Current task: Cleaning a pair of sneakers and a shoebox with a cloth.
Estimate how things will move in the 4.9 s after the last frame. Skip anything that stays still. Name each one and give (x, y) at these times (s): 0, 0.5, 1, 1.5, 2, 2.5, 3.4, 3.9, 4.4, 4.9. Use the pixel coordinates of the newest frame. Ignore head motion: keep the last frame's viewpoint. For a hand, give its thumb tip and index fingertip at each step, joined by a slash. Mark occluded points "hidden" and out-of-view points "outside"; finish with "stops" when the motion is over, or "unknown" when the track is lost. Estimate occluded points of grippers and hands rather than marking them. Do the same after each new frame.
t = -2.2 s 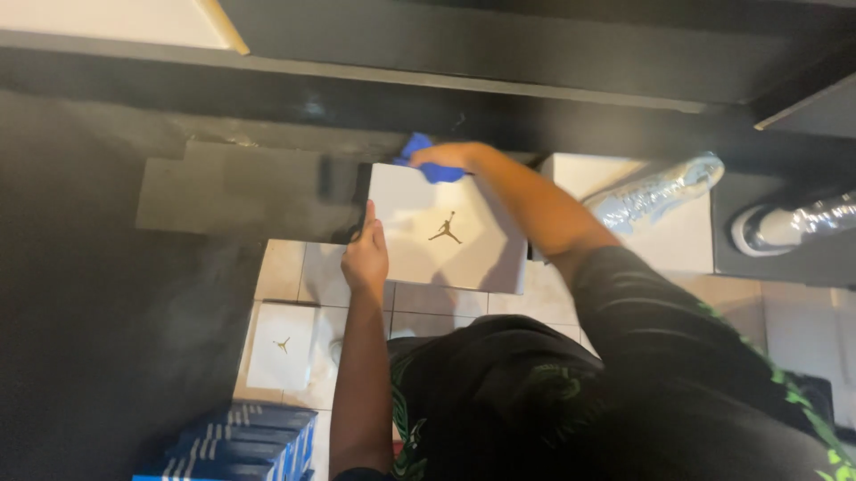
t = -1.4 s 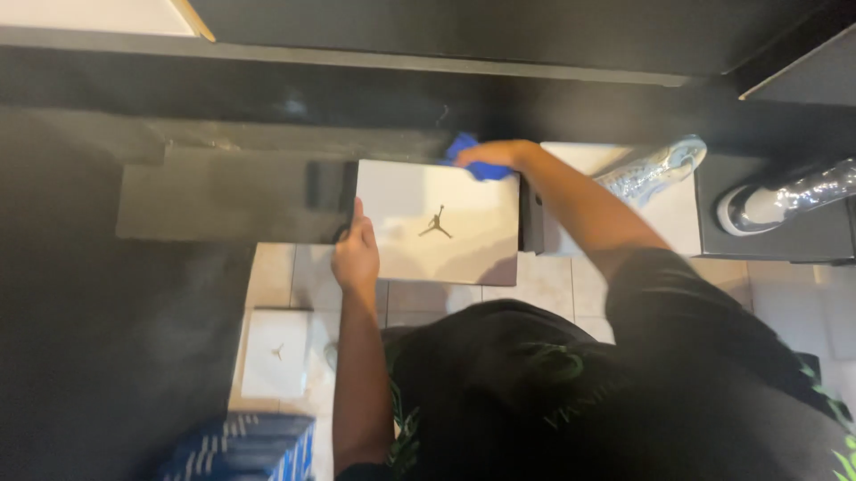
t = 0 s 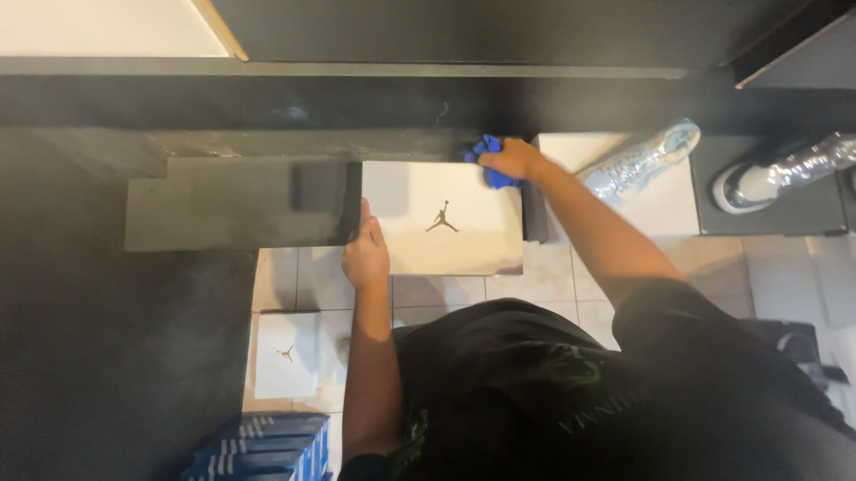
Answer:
blue cleaning cloth: (492, 160) (495, 202) (508, 251) (528, 239) (539, 243) (543, 233) (548, 272) (548, 266) (534, 222) (530, 214)
left hand: (376, 222)/(367, 202) (402, 250)/(395, 224) (412, 260)/(392, 235) (408, 267)/(389, 240) (409, 268)/(391, 241) (408, 265)/(389, 240) stops
right hand: (475, 169)/(489, 166) (482, 243)/(484, 200) (483, 282)/(498, 241) (525, 234)/(539, 220) (533, 234)/(529, 237) (534, 225)/(531, 224) (538, 260)/(536, 257) (537, 255)/(533, 251) (523, 219)/(522, 213) (518, 206)/(517, 203)

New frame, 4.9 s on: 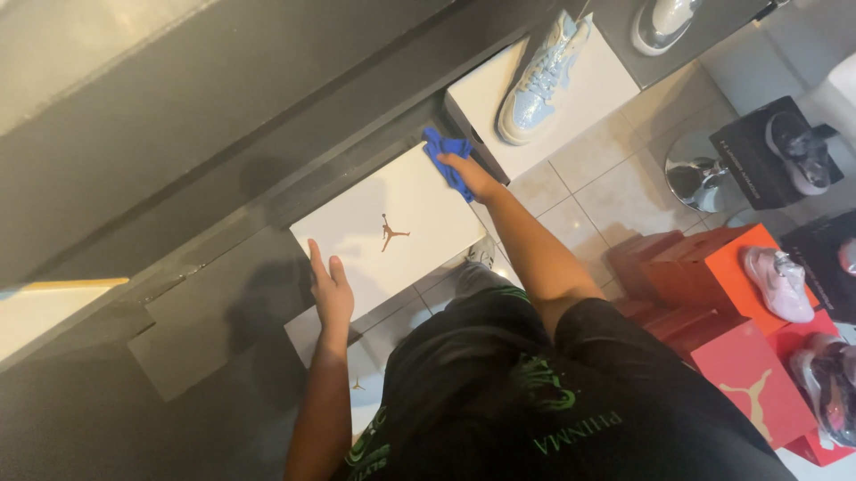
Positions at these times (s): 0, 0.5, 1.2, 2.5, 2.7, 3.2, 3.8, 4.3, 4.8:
blue cleaning cloth: (449, 160) (458, 165) (457, 203) (383, 253) (365, 209) (379, 255) (378, 258) (378, 265) (370, 238)
left hand: (334, 258)/(308, 240) (334, 258)/(310, 239) (384, 223)/(367, 202) (381, 246)/(367, 234) (364, 210)/(351, 201) (381, 250)/(367, 239) (376, 252)/(364, 241) (371, 254)/(362, 244) (366, 234)/(357, 225)
right hand: (430, 157)/(435, 153) (440, 163)/(443, 163) (449, 209)/(467, 168) (452, 208)/(447, 165) (452, 206)/(446, 165) (446, 208)/(440, 167) stops

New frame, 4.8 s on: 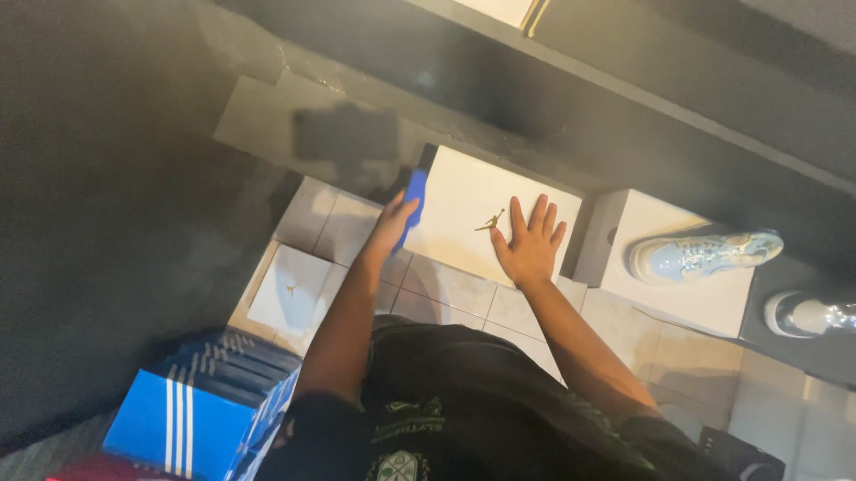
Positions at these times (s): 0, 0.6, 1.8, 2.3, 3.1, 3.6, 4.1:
blue cleaning cloth: (413, 204) (410, 201) (425, 254) (538, 395) (557, 397) (537, 392) (513, 378)
left hand: (416, 198)/(411, 187) (423, 195)/(418, 186) (411, 237)/(421, 230) (546, 374)/(560, 357) (586, 306)/(603, 283) stops
right hand: (492, 229)/(514, 199) (490, 230)/(514, 199) (523, 252)/(541, 223) (567, 418)/(535, 373) (574, 413)/(561, 385) (574, 408)/(540, 383) (538, 378)/(525, 363)

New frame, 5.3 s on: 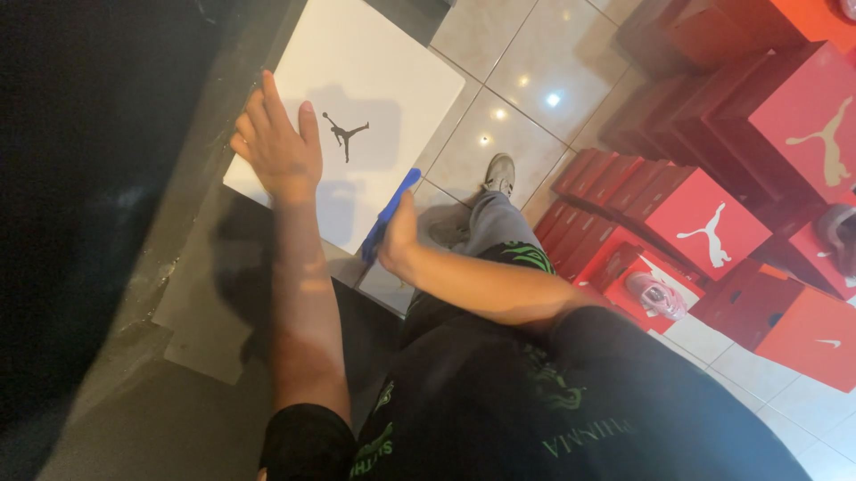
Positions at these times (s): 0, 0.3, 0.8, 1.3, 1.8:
blue cleaning cloth: (389, 214) (448, 121) (423, 162) (379, 233) (367, 248)
right hand: (408, 181)/(377, 178) (436, 145)/(410, 146) (427, 139)/(392, 135) (398, 201)/(371, 199) (382, 214)/(356, 213)

